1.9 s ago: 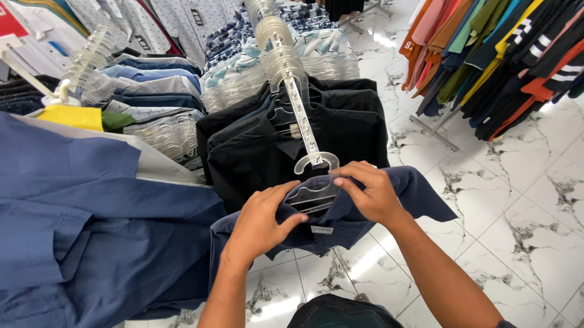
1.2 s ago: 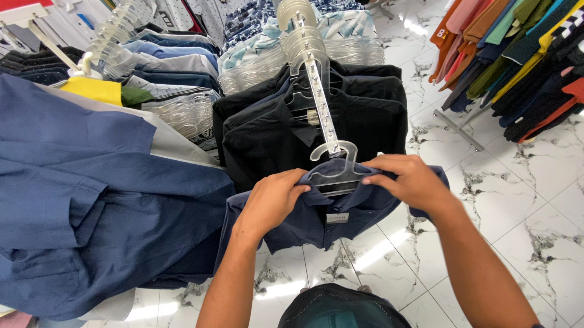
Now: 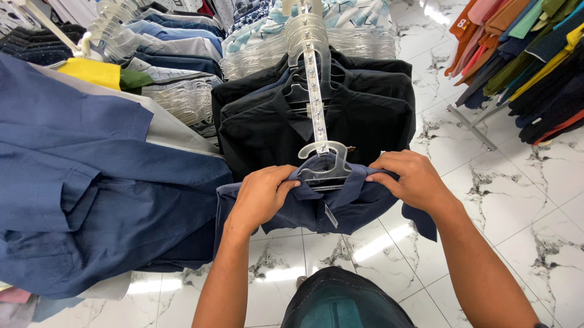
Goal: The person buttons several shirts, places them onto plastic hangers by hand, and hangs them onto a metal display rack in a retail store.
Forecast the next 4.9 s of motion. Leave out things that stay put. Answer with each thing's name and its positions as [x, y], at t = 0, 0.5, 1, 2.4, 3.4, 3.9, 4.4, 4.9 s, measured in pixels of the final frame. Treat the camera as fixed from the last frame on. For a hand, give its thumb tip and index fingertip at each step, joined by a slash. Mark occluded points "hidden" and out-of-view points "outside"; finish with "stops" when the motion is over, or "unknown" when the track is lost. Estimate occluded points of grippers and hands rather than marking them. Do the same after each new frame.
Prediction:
clear plastic hanger: [327, 167] [334, 167] [342, 166] [332, 166] stops
left hand: [295, 181]/[300, 169] [300, 187]/[302, 171] [314, 186]/[308, 173] [314, 184]/[307, 171] [308, 186]/[304, 172] [332, 227]/[328, 228] [357, 249]/[339, 222] [360, 272]/[331, 237]
right hand: [368, 174]/[366, 171] [385, 167]/[383, 164] [391, 163]/[394, 155] [351, 182]/[354, 161] [319, 207]/[341, 211] [345, 229]/[343, 238] [339, 240]/[337, 242] [340, 243]/[343, 245]

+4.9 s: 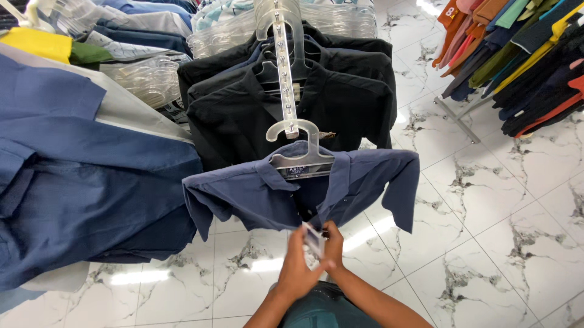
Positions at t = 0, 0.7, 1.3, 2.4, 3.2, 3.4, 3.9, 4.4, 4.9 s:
left hand: [333, 262]/[306, 227] [287, 222]/[281, 226] [297, 240]/[293, 229] [310, 236]/[311, 232] [311, 237]/[312, 235] [313, 237]/[315, 232] [310, 234]/[312, 233] [307, 237]/[307, 234] [311, 244]/[309, 232]
right hand: [317, 233]/[320, 235] [313, 233]/[312, 229] [303, 238]/[304, 238] [320, 240]/[325, 245] [323, 241]/[318, 243] [321, 241]/[316, 237] [316, 237]/[318, 236] [311, 237]/[313, 239] [310, 252]/[317, 259]

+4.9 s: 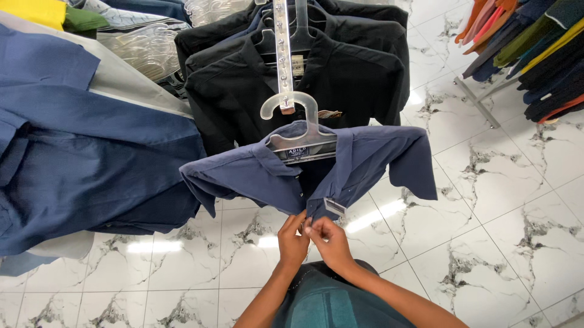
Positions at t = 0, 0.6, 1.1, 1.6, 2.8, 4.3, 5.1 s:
navy blue short-sleeved shirt: [306, 175] [311, 171] [308, 175] [294, 180] [314, 173] [307, 173] [305, 173]
left hand: [310, 221]/[308, 210] [314, 222]/[313, 207] [301, 225]/[307, 216] [293, 230]/[296, 236] [293, 200]/[288, 201] [301, 210]/[306, 207] [300, 207]/[302, 212]
right hand: [308, 229]/[315, 236] [319, 209]/[322, 211] [313, 206]/[310, 213] [291, 213]/[288, 209] [325, 208]/[331, 199] [320, 212]/[316, 219] [306, 211]/[308, 213]

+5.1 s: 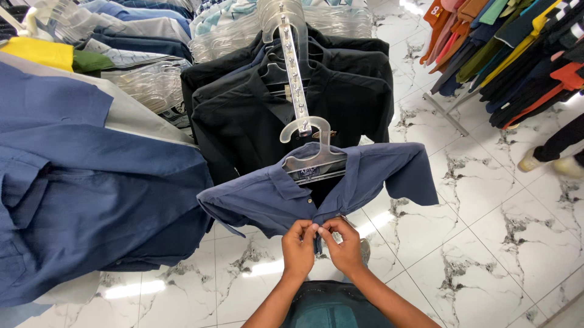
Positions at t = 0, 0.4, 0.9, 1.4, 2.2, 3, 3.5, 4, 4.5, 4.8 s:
left hand: [314, 225]/[316, 230] [313, 224]/[314, 223] [313, 220]/[317, 208] [298, 195]/[290, 192] [308, 208]/[312, 208] [315, 213]/[318, 215] [317, 214]/[317, 215] [311, 211]/[315, 212] [312, 210]/[316, 210] [309, 205]/[315, 207]
right hand: [321, 228]/[323, 230] [322, 225]/[322, 229] [319, 212]/[326, 216] [321, 219]/[322, 212] [319, 216]/[321, 205] [323, 215]/[321, 211] [325, 213]/[321, 214] [324, 213]/[322, 210] [321, 210]/[324, 215] [325, 206]/[321, 211]

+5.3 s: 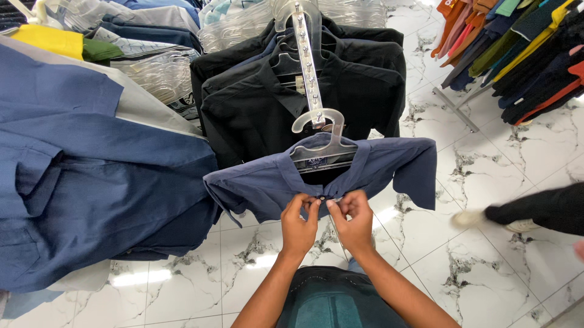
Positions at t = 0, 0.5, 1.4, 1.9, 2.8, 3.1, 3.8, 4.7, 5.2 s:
navy blue short-sleeved shirt: [321, 182] [322, 182] [315, 180] [319, 180] [323, 182] [325, 183] [329, 181] [328, 178] [328, 173]
left hand: [315, 200]/[315, 197] [318, 202]/[312, 184] [313, 184]/[310, 186] [316, 189]/[315, 184] [319, 196]/[320, 185] [323, 195]/[323, 187] [319, 189]/[322, 190] [313, 192]/[313, 192] [285, 153]/[277, 136]
right hand: [331, 201]/[343, 205] [332, 190]/[333, 189] [322, 190]/[326, 192] [323, 194]/[323, 195] [333, 191]/[326, 191] [331, 193]/[326, 196] [330, 192]/[328, 194] [333, 184]/[328, 186] unknown

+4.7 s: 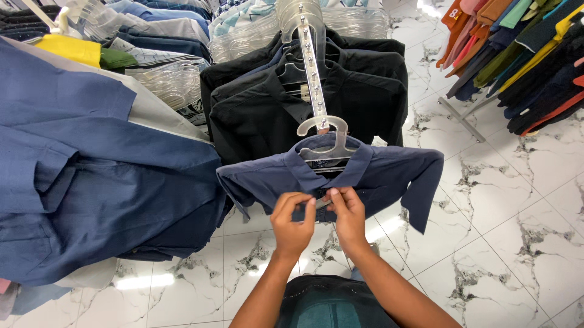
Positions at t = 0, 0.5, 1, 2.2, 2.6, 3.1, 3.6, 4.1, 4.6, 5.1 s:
navy blue short-sleeved shirt: [328, 184] [328, 178] [320, 184] [312, 146] [312, 117] [310, 109] [310, 128] [305, 139] [311, 142] [308, 136]
clear plastic hanger: [328, 147] [328, 147] [328, 147] [302, 84] [296, 51] [301, 64] [303, 74] stops
left hand: [313, 197]/[313, 198] [286, 159]/[279, 142] [282, 159]/[279, 146] [268, 110]/[274, 103] [264, 71]/[267, 66] [249, 97]/[249, 94] [233, 110]/[233, 104] [214, 142]/[209, 127] [208, 183]/[212, 183] [253, 170]/[238, 172]
right hand: [334, 190]/[329, 192] [306, 67]/[288, 105] [470, 263]/[464, 255] [325, 94]/[323, 94] [314, 52]/[310, 52] [333, 87]/[328, 66] [379, 89]/[375, 84] [401, 122]/[411, 111] [448, 139]/[457, 138] [364, 159]/[381, 148]

